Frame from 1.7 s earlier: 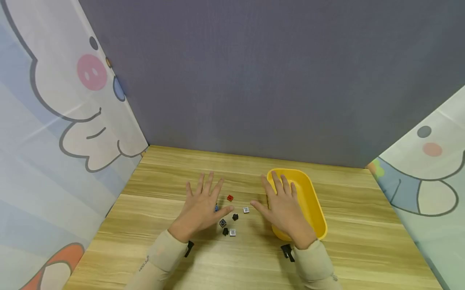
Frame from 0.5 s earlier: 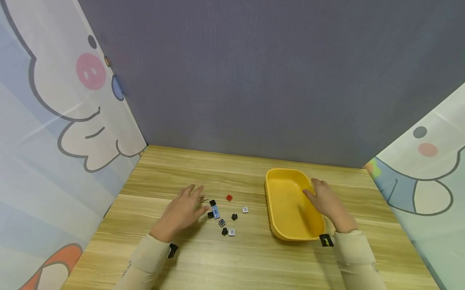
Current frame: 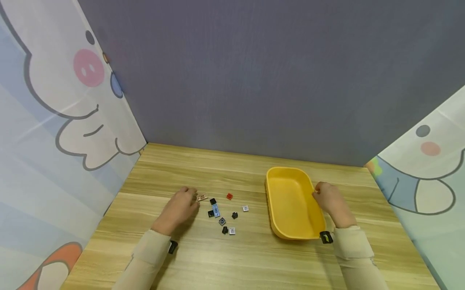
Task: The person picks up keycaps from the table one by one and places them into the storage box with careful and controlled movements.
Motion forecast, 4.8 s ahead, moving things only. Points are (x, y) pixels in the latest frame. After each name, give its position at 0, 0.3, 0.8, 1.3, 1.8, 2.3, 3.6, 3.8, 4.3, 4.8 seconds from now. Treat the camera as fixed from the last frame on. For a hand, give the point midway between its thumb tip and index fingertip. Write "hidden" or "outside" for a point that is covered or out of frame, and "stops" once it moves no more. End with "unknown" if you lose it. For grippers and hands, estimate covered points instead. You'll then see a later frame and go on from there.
long beige keycap: (202, 197) (202, 197) (202, 197) (206, 192) (228, 185) (274, 191) (274, 211) stops
left hand: (193, 200) (194, 203) (193, 202) (201, 195) (226, 189) (270, 194) (257, 194) (249, 198) (240, 213) (241, 214)

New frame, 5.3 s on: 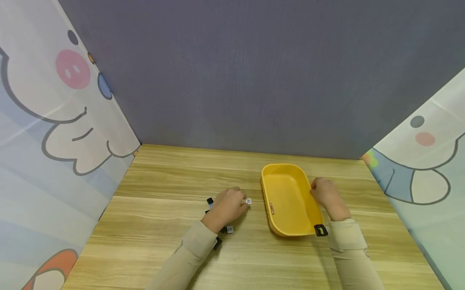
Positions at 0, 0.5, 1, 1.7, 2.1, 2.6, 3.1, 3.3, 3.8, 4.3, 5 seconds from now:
white square keycap: (248, 201) (260, 192) (283, 193) (279, 213) stops
black square keycap: (210, 201) (210, 201) (210, 201) (210, 201) (210, 201) (210, 201) (210, 201) (210, 201) (211, 200) (209, 198) (233, 186)
left hand: (245, 208) (258, 196) (281, 199) (286, 199) (258, 195) (215, 193) (203, 202) (203, 206) (206, 208) (205, 207) (230, 192)

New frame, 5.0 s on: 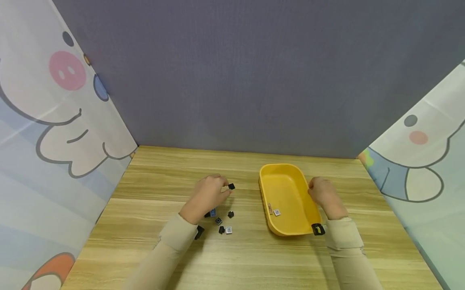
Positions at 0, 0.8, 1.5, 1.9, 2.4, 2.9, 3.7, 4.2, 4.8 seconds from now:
black square keycap: (231, 186) (279, 191) (293, 203) stops
long blue keycap: (213, 213) (213, 213) (213, 213) (213, 213) (213, 213) (213, 213) (213, 210) (212, 208) (228, 195)
left hand: (229, 192) (278, 196) (276, 194) (255, 193) (221, 198) (208, 212) (208, 215) (208, 214) (225, 199)

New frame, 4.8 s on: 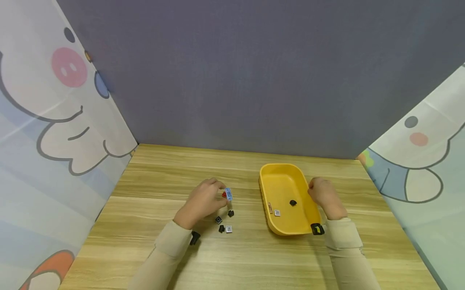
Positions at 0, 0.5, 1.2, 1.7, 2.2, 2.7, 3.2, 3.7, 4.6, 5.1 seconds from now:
long blue keycap: (229, 194) (263, 191) (279, 197) (275, 202) stops
red keycap: (225, 195) (225, 195) (225, 195) (225, 195) (225, 195) (225, 195) (226, 195) (225, 194) (243, 191) (275, 204)
left hand: (226, 199) (261, 195) (280, 196) (271, 194) (244, 188) (223, 192) (222, 196) (222, 198) (240, 195) (273, 208)

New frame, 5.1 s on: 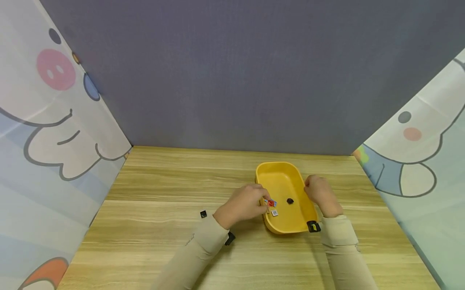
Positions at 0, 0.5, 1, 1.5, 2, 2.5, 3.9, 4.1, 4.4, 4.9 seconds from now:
red keycap: (271, 203) (273, 213) (274, 222) stops
black square keycap: (203, 214) (203, 214) (203, 214) (203, 214) (203, 214) (203, 214) (230, 200) (245, 197) (272, 195) (286, 196)
left hand: (269, 207) (278, 211) (265, 207) (235, 205) (208, 212) (198, 220) (228, 205) (243, 203) (271, 200) (287, 201)

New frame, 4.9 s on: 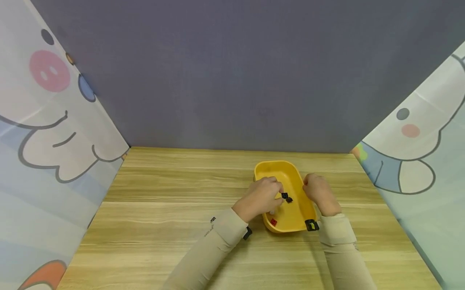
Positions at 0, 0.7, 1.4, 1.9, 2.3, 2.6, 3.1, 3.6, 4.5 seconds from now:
black square keycap: (285, 195) (276, 209) stops
gray-blue square keycap: (213, 221) (213, 221) (213, 221) (213, 221) (213, 220) (213, 220) (219, 207) (233, 194) (279, 176)
left hand: (285, 200) (272, 198) (220, 210) (209, 222) (210, 224) (210, 224) (215, 213) (232, 198) (279, 180)

